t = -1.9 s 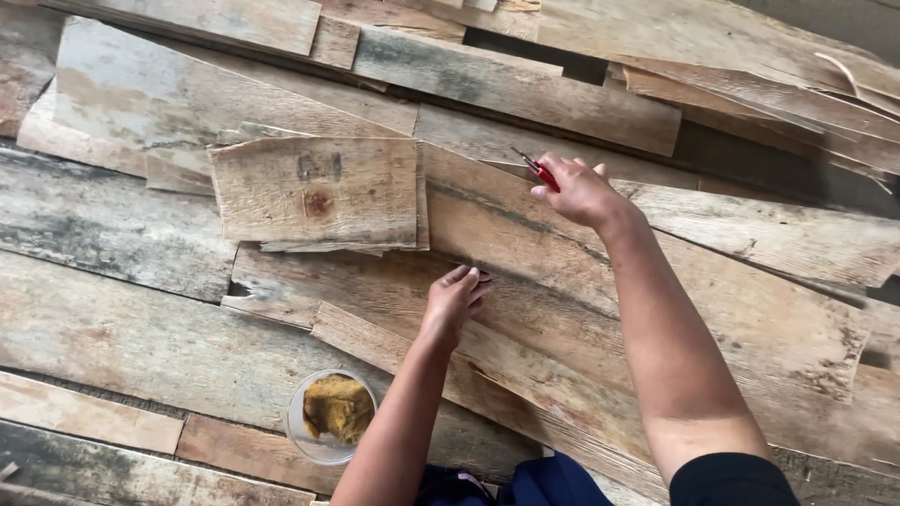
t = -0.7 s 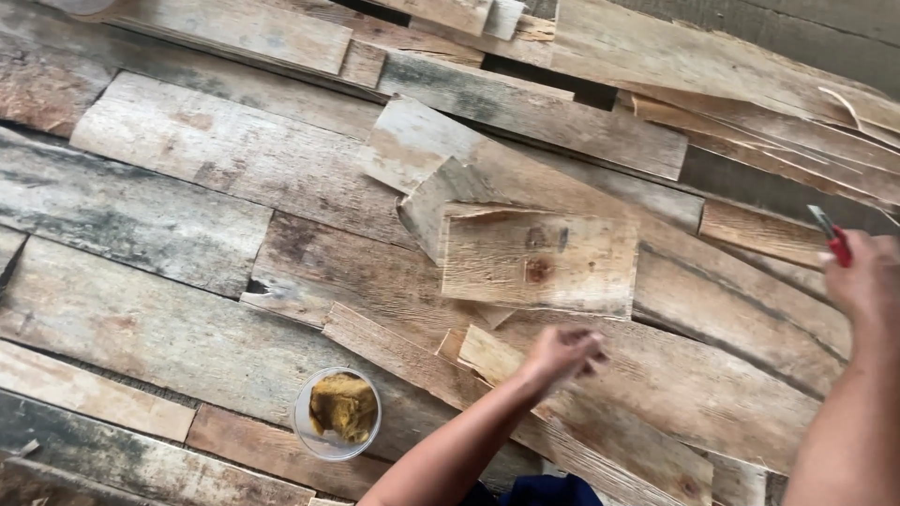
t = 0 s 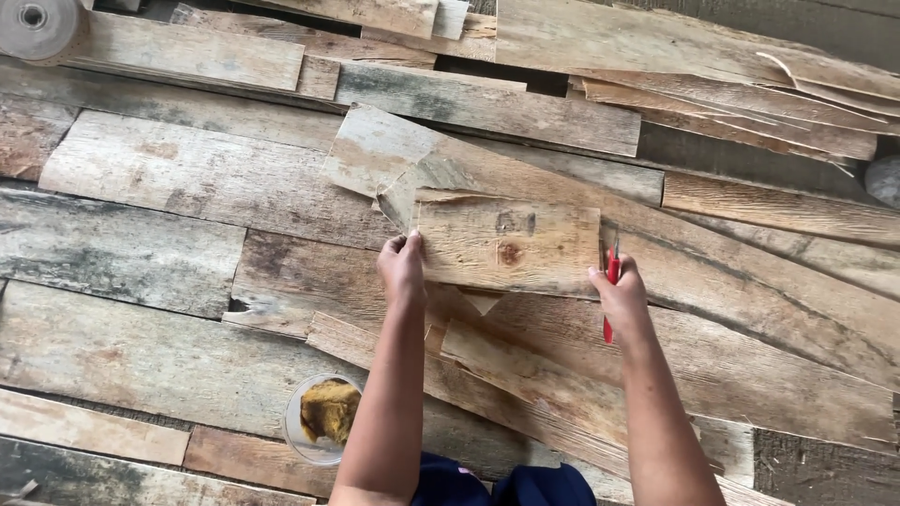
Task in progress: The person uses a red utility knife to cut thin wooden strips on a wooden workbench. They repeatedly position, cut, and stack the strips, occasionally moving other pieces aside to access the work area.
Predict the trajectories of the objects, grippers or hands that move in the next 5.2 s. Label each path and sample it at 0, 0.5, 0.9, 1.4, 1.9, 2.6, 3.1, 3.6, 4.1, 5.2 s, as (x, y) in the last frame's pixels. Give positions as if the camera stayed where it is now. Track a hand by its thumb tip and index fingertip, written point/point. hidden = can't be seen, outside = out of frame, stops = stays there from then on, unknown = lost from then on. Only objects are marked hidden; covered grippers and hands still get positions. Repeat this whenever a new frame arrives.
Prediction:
red utility knife: (612, 278) (861, 354) (632, 417) (575, 424) (620, 406) (685, 366) (776, 377) outside outside outside
rectangular veneer piece with knot and stamp: (509, 245) (715, 282) (737, 291) stops
small grey-green veneer pieces: (419, 186) (625, 189) (654, 219) stops
long narrow veneer strip: (520, 415) (520, 415) (520, 415) (537, 405) (583, 345) (590, 329) (635, 330) (744, 405) outside outside
short pale veneer strip with small knot: (562, 387) (562, 387) (562, 387) (566, 387) (620, 311) stops
reddish-brown veneer strip: hidden hidden hidden (558, 401) (637, 377) stops
left hand: (419, 234)/(412, 237) (604, 274)/(586, 246) (557, 478)/(563, 480) outside outside outside outside outside/(665, 468) outside/(657, 500) outside/(610, 500)
right hand: (587, 273)/(603, 264) (840, 318)/(876, 317) (611, 429)/(620, 389) (564, 438)/(565, 402) (612, 423)/(621, 404) (678, 384)/(681, 359) (758, 392)/(762, 374) outside outside outside

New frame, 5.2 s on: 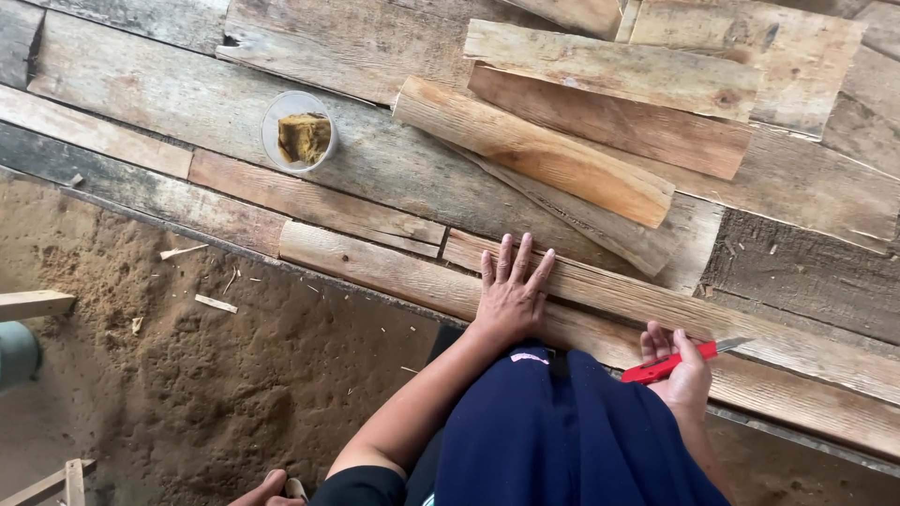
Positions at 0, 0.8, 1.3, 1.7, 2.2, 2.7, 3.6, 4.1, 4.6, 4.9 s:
red utility knife: (675, 364) (678, 364) (699, 323) (707, 324) (704, 327) (704, 324) (689, 279) (700, 236) (687, 213) (701, 219)
long narrow veneer strip: (675, 309) (680, 317) (660, 311) (658, 309) (657, 310) (659, 311) (660, 313) (664, 316) (667, 311) (648, 308)
tapered grey-brown veneer strip: (570, 211) (570, 211) (570, 211) (570, 211) (570, 211) (570, 211) (555, 209) (534, 175) (523, 169) (525, 166)
left hand: (543, 299)/(553, 253) (551, 299)/(551, 257) (549, 298)/(550, 258) (550, 298)/(551, 258) (549, 299)/(549, 259) (549, 298)/(549, 260) (548, 299)/(551, 264) (548, 299)/(553, 263) (547, 301)/(552, 262) (523, 264)/(530, 236)
right hand: (675, 331)/(681, 334) (673, 334)/(678, 343) (689, 326)/(703, 312) (688, 326)/(709, 308) (687, 327)/(708, 308) (687, 328)/(707, 307) (668, 259)/(686, 250) (682, 207)/(691, 198) (657, 187)/(674, 194) (670, 189)/(687, 188)

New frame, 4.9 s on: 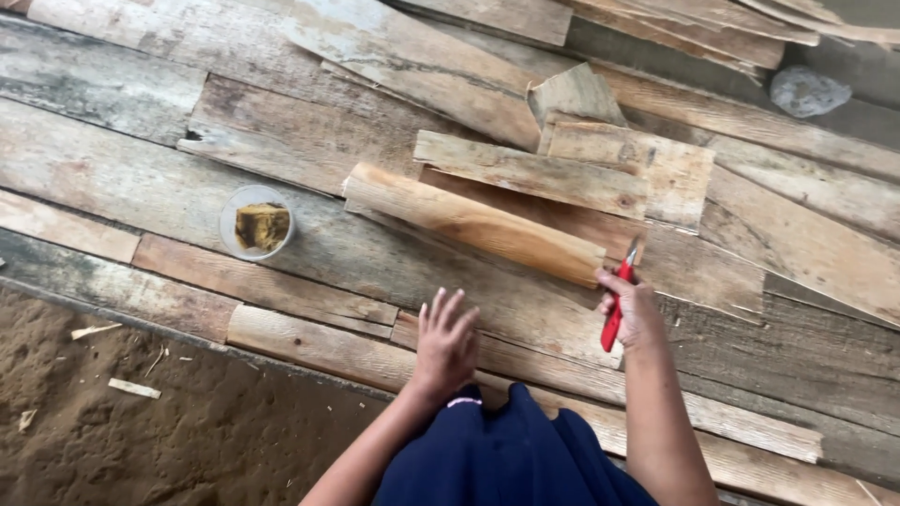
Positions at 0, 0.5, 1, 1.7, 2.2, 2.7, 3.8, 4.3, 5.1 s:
red utility knife: (619, 295) (574, 259) (427, 323) (666, 319) (781, 274) (854, 255) (809, 292) (855, 278) outside
long wide veneer sheet with dark streak: (731, 204) (731, 204) (731, 204) (731, 204) (716, 192) (768, 173) (721, 182) (680, 126) (830, 96)
rectangular veneer piece with knot and stamp: (630, 166) (630, 166) (630, 166) (630, 166) (630, 166) (630, 166) (642, 166) (666, 159) (605, 135)
small grey-green veneer pieces: (574, 97) (574, 97) (574, 97) (574, 97) (574, 97) (574, 97) (569, 95) (577, 69) (484, 100)
curled orange veneer strip: (475, 224) (454, 180) stops
tapered grey-brown veneer strip: (471, 249) (443, 205) (449, 198) stops
clear plastic tub of yellow putty: (257, 224) (257, 224) (291, 223) (447, 255) stops
left hand: (472, 337)/(478, 311) (381, 266)/(386, 261) (300, 252)/(288, 248) (478, 290)/(465, 258) (658, 346)/(659, 333) (678, 291)/(666, 287) (580, 133)/(537, 113) (579, 72)/(555, 71) (503, 84)/(482, 78)
right hand: (593, 270)/(606, 269) (549, 242)/(558, 241) (409, 331)/(409, 317) (655, 293)/(659, 292) (777, 280)/(784, 267) (859, 249)/(868, 247) (827, 267)/(822, 273) (886, 254)/(877, 258) outside

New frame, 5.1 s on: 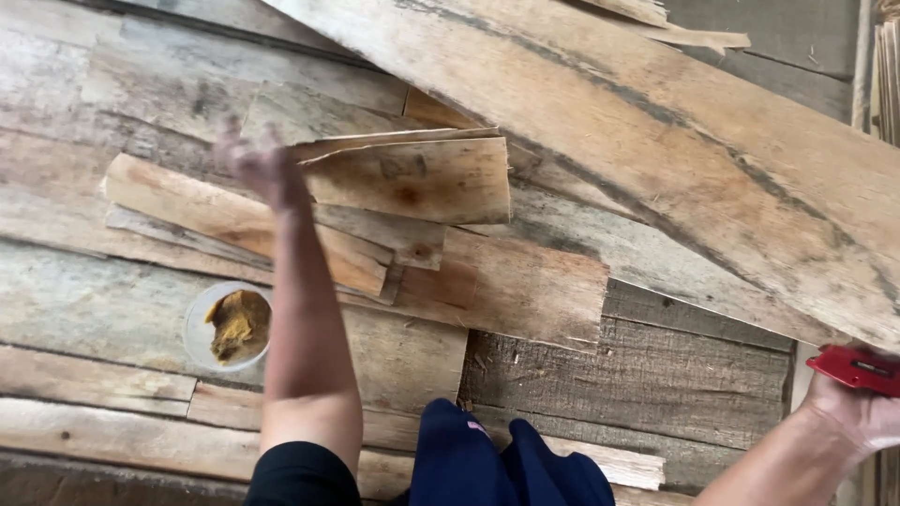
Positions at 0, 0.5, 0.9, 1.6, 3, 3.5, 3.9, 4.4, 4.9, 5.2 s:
red utility knife: (861, 371) (889, 396) outside (816, 437) outside outside outside outside outside (778, 466)
long wide veneer sheet with dark streak: (647, 126) (722, 167) (732, 233) (569, 256) outside outside outside outside outside (804, 477)
rectangular veneer piece with knot and stamp: (408, 180) (487, 223) (479, 246) stops
left hand: (273, 130)/(245, 123) (461, 185)/(464, 175) (546, 228)/(544, 194) (665, 427)/(661, 430) (684, 431)/(690, 448) (629, 437)/(639, 438) (602, 476)/(603, 471) (614, 464)/(609, 416) (597, 459)/(593, 415) (598, 457)/(593, 412)
right hand: outside outside outside (801, 415)/(859, 431) outside outside outside (833, 505)/outside (802, 492)/outside (763, 463)/(765, 451)

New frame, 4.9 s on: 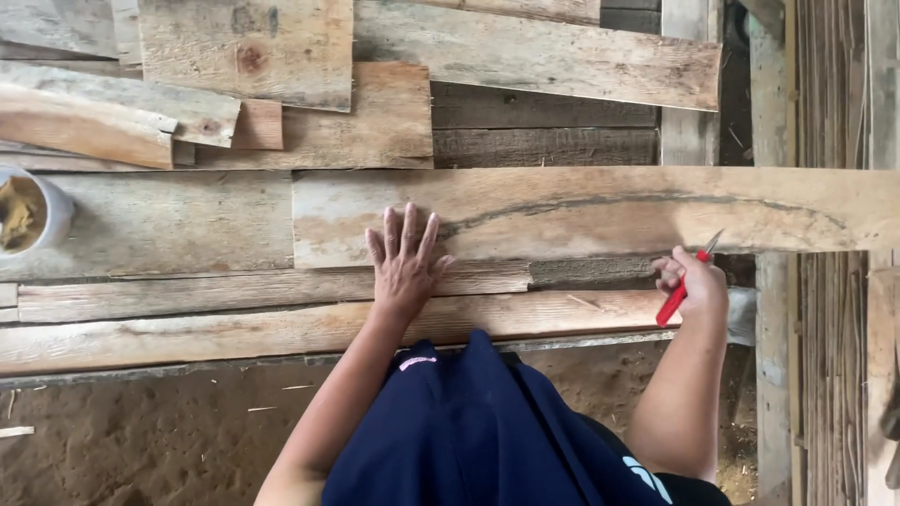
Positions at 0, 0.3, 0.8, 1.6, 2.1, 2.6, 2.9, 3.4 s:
red utility knife: (685, 285) (640, 226) (556, 157) (559, 153) (558, 154) (557, 156) (562, 163) (552, 166)
long wide veneer sheet with dark streak: (626, 214) (627, 210) (597, 209) (582, 205) (582, 203) (582, 200) (589, 201) (595, 207)
right hand: (674, 250)/(681, 263) (626, 227)/(628, 217) (545, 167)/(553, 172) (549, 166)/(550, 168) (547, 164)/(549, 169) (544, 164)/(551, 167) (555, 173)/(561, 163) (553, 177)/(557, 163)

